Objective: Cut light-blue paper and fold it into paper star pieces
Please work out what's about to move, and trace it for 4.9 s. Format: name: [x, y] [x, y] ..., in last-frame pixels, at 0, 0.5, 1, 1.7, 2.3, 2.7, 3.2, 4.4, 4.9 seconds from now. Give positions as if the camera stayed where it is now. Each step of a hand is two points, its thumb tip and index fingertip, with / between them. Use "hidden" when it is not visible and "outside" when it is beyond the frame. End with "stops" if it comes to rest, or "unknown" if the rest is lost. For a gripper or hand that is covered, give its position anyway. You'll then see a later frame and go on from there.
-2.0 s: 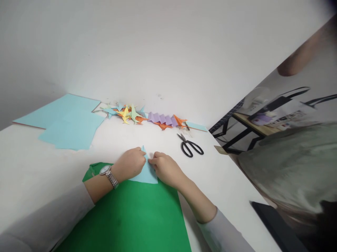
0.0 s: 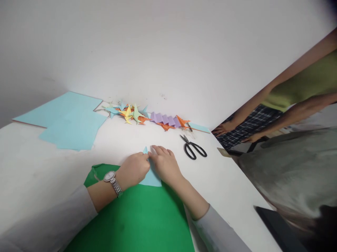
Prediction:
folded light-blue paper: [150, 176] [152, 176] [152, 175] [149, 171] [152, 173] [152, 173] [141, 162] [149, 169] [144, 171]
left hand: [146, 164]/[145, 167] [145, 165]/[144, 170] [145, 168]/[146, 170] [147, 177]/[145, 174] [140, 173]/[141, 180] [148, 177]/[142, 181] [174, 186]/[163, 196] [141, 149]/[140, 143] [145, 161]/[139, 160]
right hand: [153, 157]/[148, 154] [151, 153]/[146, 150] [150, 151]/[147, 149] [151, 148]/[149, 149] [150, 144]/[147, 146] [150, 143]/[146, 144] [150, 143]/[146, 144] [114, 164]/[115, 157] [150, 163]/[153, 163]

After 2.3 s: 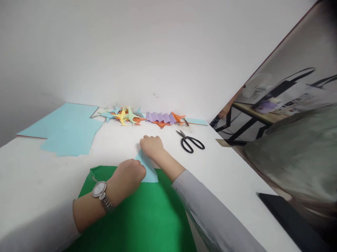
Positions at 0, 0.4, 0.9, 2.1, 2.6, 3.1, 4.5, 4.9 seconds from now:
folded light-blue paper: [148, 170] [149, 170] [138, 161] [146, 167] [141, 170] [143, 188] [142, 206] [143, 208]
left hand: [135, 171]/[137, 177] [142, 174]/[137, 179] [165, 178]/[156, 189] [136, 148]/[135, 143] [140, 160]/[134, 159] [147, 162]/[135, 168] [152, 178]/[132, 181] [154, 181]/[134, 182]
right hand: [144, 143]/[142, 145] [144, 142]/[142, 144] [143, 142]/[141, 144] [106, 164]/[108, 158] [146, 161]/[149, 161] [141, 163]/[149, 165] [155, 167]/[160, 156] [144, 162]/[151, 175]

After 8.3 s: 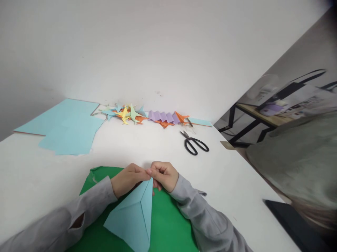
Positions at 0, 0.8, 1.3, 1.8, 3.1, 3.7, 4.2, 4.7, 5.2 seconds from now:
folded light-blue paper: [135, 216] [136, 219] [135, 207] [125, 214] [119, 215] [124, 213] [134, 204] [145, 187] [140, 191]
left hand: [153, 176]/[155, 188] [147, 176]/[141, 184] [146, 176]/[135, 179] [140, 187]/[132, 185] [137, 188]/[129, 187] [142, 183]/[135, 186] [146, 175]/[136, 180] [137, 171]/[127, 175] [126, 169]/[128, 176]
right hand: [144, 170]/[152, 179] [146, 174]/[151, 176] [153, 168]/[155, 172] [152, 186]/[154, 187] [153, 187]/[155, 189] [145, 187]/[150, 186] [150, 171]/[153, 174] [161, 156]/[164, 163] unknown

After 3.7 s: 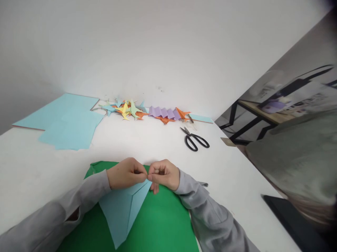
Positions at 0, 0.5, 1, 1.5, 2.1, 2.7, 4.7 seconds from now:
folded light-blue paper: [124, 206] [133, 197] [144, 181] [140, 185] [134, 191] [139, 196] [142, 158]
left hand: [142, 177]/[135, 180] [146, 170]/[136, 174] [137, 165]/[127, 169] [126, 163]/[128, 170] [149, 161]/[140, 171] [145, 156]/[141, 166] [137, 164]/[134, 172]
right hand: [145, 181]/[149, 180] [150, 165]/[153, 169] [161, 151]/[164, 158] unknown

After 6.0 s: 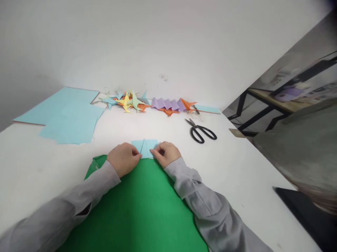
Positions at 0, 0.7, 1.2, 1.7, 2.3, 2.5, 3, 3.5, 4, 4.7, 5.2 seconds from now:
folded light-blue paper: [145, 149] [145, 149] [145, 148] [144, 147] [145, 148] [145, 149] [146, 148] [146, 145] [150, 154] [152, 167] [151, 171]
left hand: [141, 154]/[140, 160] [140, 154]/[139, 159] [141, 157]/[146, 159] [142, 160]/[147, 159] [142, 162]/[136, 167] [139, 162]/[134, 168] [140, 156]/[138, 158] [142, 152]/[142, 154] [148, 152]/[151, 156] [151, 151]/[143, 157] [153, 153]/[148, 159]
right hand: [151, 150]/[155, 155] [151, 150]/[155, 155] [151, 151]/[156, 154] [151, 153]/[149, 151] [155, 155]/[159, 151] [156, 154]/[158, 150] [149, 155]/[147, 155] [150, 153]/[148, 153] [154, 153]/[151, 157] [151, 151]/[157, 160] [151, 150]/[162, 162]

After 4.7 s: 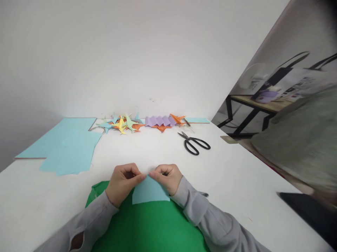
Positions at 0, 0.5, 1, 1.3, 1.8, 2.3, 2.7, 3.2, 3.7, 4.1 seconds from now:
folded light-blue paper: [150, 190] [149, 195] [150, 200] [148, 197] [147, 189] [150, 187] [149, 185] [152, 176] [149, 189] [147, 185]
left hand: [147, 174]/[140, 180] [149, 175]/[146, 182] [150, 180]/[146, 183] [149, 180]/[143, 182] [146, 177]/[143, 175] [145, 170]/[138, 177] [143, 168]/[135, 176] [145, 170]/[137, 180] [146, 173]/[144, 180] [144, 171]/[143, 175]
right hand: [147, 174]/[154, 181] [147, 172]/[159, 183] [147, 173]/[163, 185] [145, 175]/[156, 185] [148, 170]/[153, 181] [153, 166]/[157, 178] [152, 166]/[156, 178] [158, 160]/[162, 172] [150, 168]/[155, 179] [148, 173]/[149, 172]

